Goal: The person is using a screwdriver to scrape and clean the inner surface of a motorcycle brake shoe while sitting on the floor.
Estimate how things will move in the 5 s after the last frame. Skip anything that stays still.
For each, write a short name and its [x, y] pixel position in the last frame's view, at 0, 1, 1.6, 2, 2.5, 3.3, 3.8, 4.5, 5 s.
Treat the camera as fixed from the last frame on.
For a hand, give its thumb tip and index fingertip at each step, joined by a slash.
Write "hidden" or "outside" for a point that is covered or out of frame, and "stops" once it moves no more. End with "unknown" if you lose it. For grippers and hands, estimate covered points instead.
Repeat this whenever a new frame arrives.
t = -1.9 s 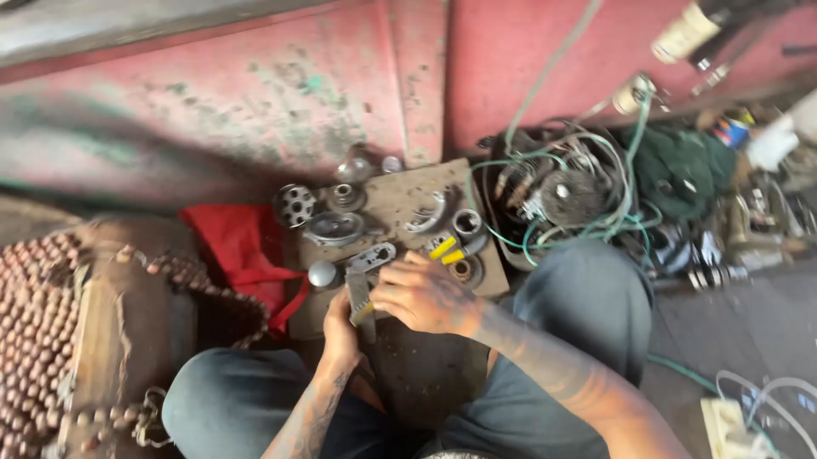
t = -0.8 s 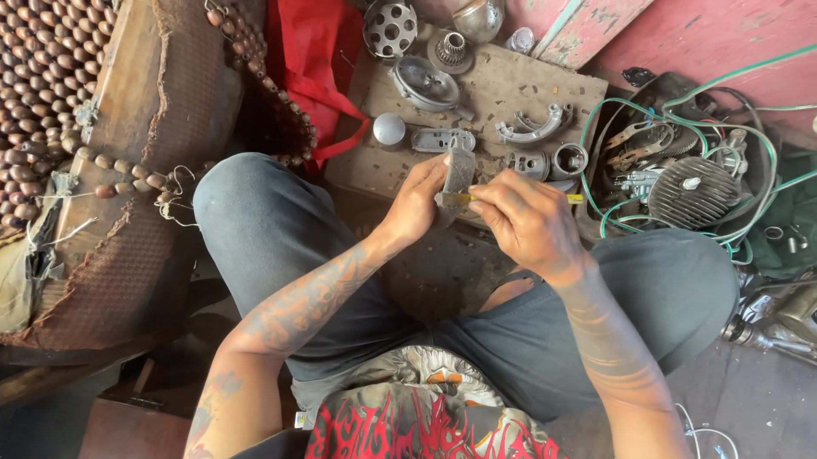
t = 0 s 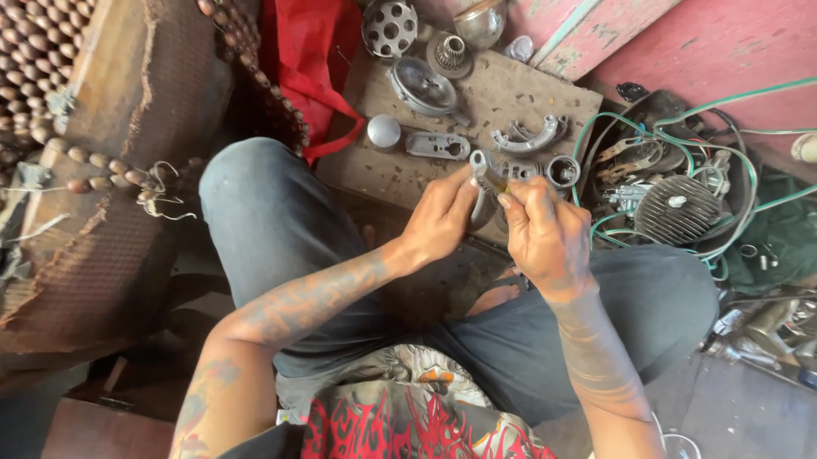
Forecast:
curved grey metal brake shoe: [483, 189] [471, 199] [477, 229] [476, 246] [439, 200] [438, 123] [448, 145] [456, 185] [452, 183]
yellow-handled brush tool: [526, 207] [522, 239] [557, 244] [553, 265] [627, 220] [565, 175] [510, 198] [540, 195] [534, 194]
left hand: [468, 180]/[490, 176] [463, 193]/[482, 193] [478, 212]/[466, 241] [484, 235]/[474, 252] [430, 190]/[439, 204] [423, 118]/[433, 120] [437, 131]/[441, 136] [454, 167]/[476, 157] [445, 173]/[461, 145]
right hand: [499, 194]/[508, 191] [504, 233]/[512, 225] [538, 237]/[537, 233] [532, 261]/[532, 257] [603, 225]/[611, 214] [530, 173]/[534, 171] [479, 195]/[485, 188] [495, 194]/[496, 193] [500, 191]/[497, 183]

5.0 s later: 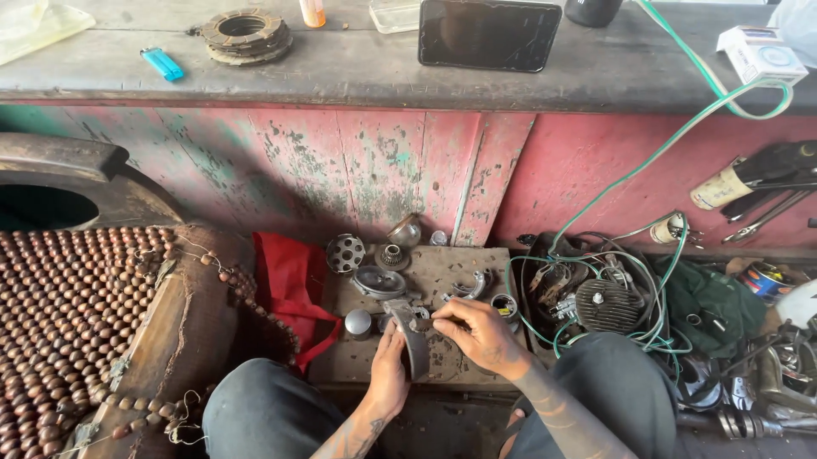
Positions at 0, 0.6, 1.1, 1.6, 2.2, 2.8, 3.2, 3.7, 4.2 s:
curved grey metal brake shoe: [412, 338] [419, 334] [421, 332] [419, 332] [427, 340] [423, 363] [431, 367] [429, 364] [434, 354]
yellow-handled brush tool: [460, 319] [467, 315] [471, 310] [470, 313] [474, 311] [467, 332] [482, 322] [489, 316] [494, 304]
left hand: [404, 331]/[409, 310] [412, 323]/[420, 311] [418, 330]/[424, 326] [414, 328]/[421, 314] [425, 334]/[436, 330] [417, 355]/[421, 333] [429, 354]/[437, 336] [430, 351]/[436, 335] [430, 342]/[437, 331]
right hand: [436, 324]/[434, 321] [442, 323]/[441, 320] [445, 319]/[443, 316] [445, 324]/[447, 324] [438, 342]/[440, 337] [436, 358]/[439, 359] [454, 345]/[460, 346] [461, 332]/[468, 339] [466, 320]/[474, 327]

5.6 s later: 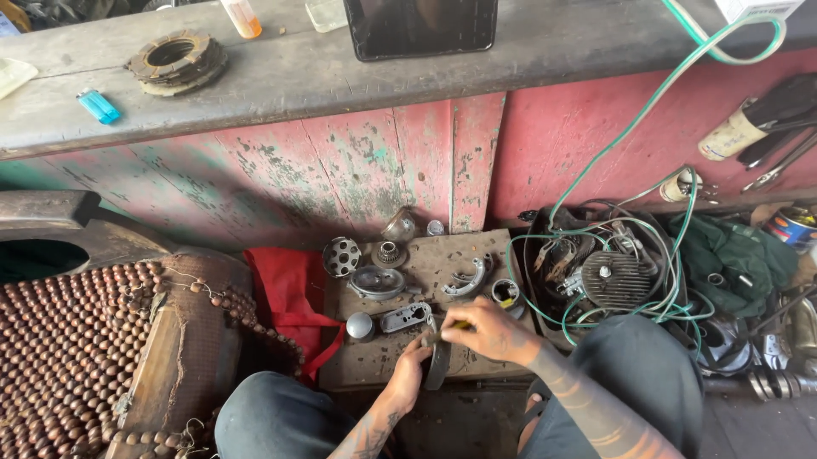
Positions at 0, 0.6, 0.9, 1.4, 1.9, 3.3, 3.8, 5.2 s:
left hand: [429, 346]/[430, 329] [438, 348]/[447, 350] [431, 339]/[455, 335] [441, 348]/[449, 360] [423, 334]/[440, 328] [426, 331]/[437, 319] [427, 337]/[436, 321] [427, 350]/[438, 332]
right hand: [440, 333]/[444, 337] [450, 313]/[460, 320] [450, 317]/[466, 324] [451, 327]/[462, 330] [453, 321]/[465, 330] [448, 326]/[454, 326] [439, 355]/[438, 348] [434, 349]/[439, 347]

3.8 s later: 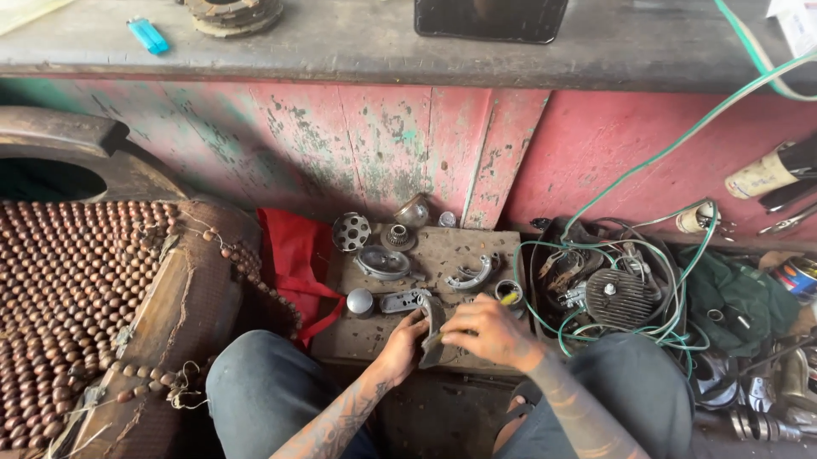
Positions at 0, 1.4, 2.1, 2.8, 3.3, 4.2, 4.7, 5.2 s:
yellow-handled brush tool: [470, 320] [472, 323] [483, 310] [475, 322] [466, 330] [469, 316] stops
left hand: [430, 322]/[440, 309] [429, 334]/[441, 320] [428, 329]/[436, 312] [429, 335]/[435, 319] [428, 327]/[433, 319] [434, 338]/[444, 329] [427, 341]/[441, 321] [435, 345]/[438, 340]
right hand: [441, 341]/[441, 334] [437, 334]/[443, 333] [455, 315]/[458, 319] [441, 331]/[444, 331] [437, 344]/[437, 338] [440, 337]/[442, 334] [439, 336]/[441, 332] [445, 326]/[446, 322]

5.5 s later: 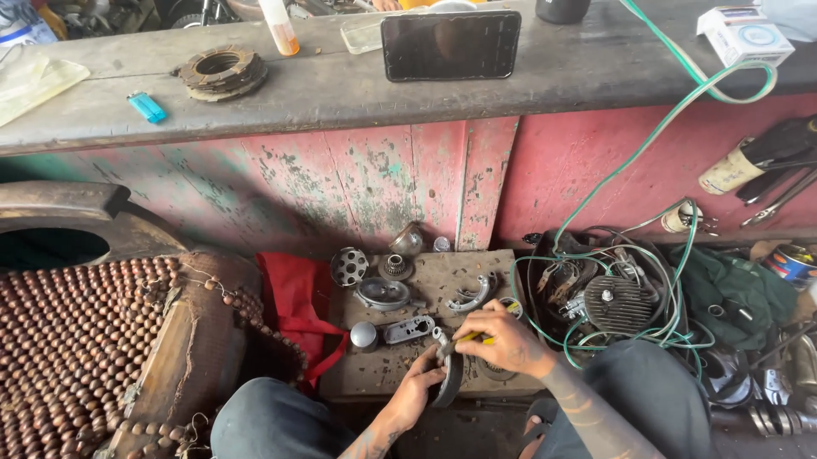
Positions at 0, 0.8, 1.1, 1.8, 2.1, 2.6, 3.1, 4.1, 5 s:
curved grey metal brake shoe: [451, 370] [445, 367] [445, 363] [446, 363] [445, 363] [442, 359] [438, 355] [436, 351] [432, 349]
left hand: [446, 369]/[457, 346] [441, 363]/[441, 357] [442, 357]/[439, 355] [441, 362]/[444, 352] [440, 363]/[443, 351] [437, 366]/[439, 351] [430, 365]/[432, 347] [431, 362]/[429, 346] [429, 360]/[424, 347]
right hand: [455, 351]/[456, 344] [457, 340]/[459, 335] [460, 336]/[463, 328] [450, 356]/[452, 349] [452, 351]/[453, 346] [444, 368]/[445, 360] [445, 357]/[448, 351] [455, 343]/[459, 340] [454, 341]/[459, 336]

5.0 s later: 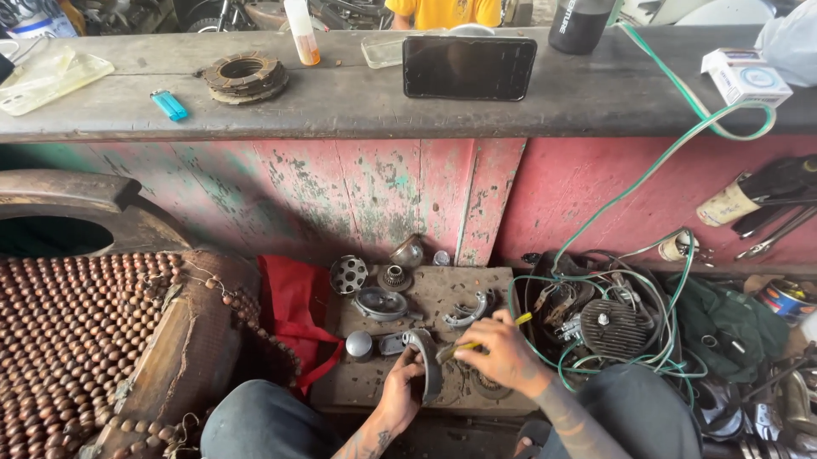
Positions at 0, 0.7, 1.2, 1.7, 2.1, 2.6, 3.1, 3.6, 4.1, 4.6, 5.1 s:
yellow-handled brush tool: [484, 338] [465, 358] [466, 360] [469, 353] [465, 361] [466, 359] [484, 338] [475, 347] [466, 360] [473, 350] [485, 339]
right hand: [452, 354]/[456, 349] [437, 384]/[440, 376] [436, 387]/[441, 378] [435, 379]/[440, 375] [434, 388]/[438, 382] [434, 383]/[439, 377] [451, 358]/[455, 348] [447, 366]/[449, 365] [438, 387]/[444, 378] [441, 371]/[447, 367] [455, 354]/[462, 351]

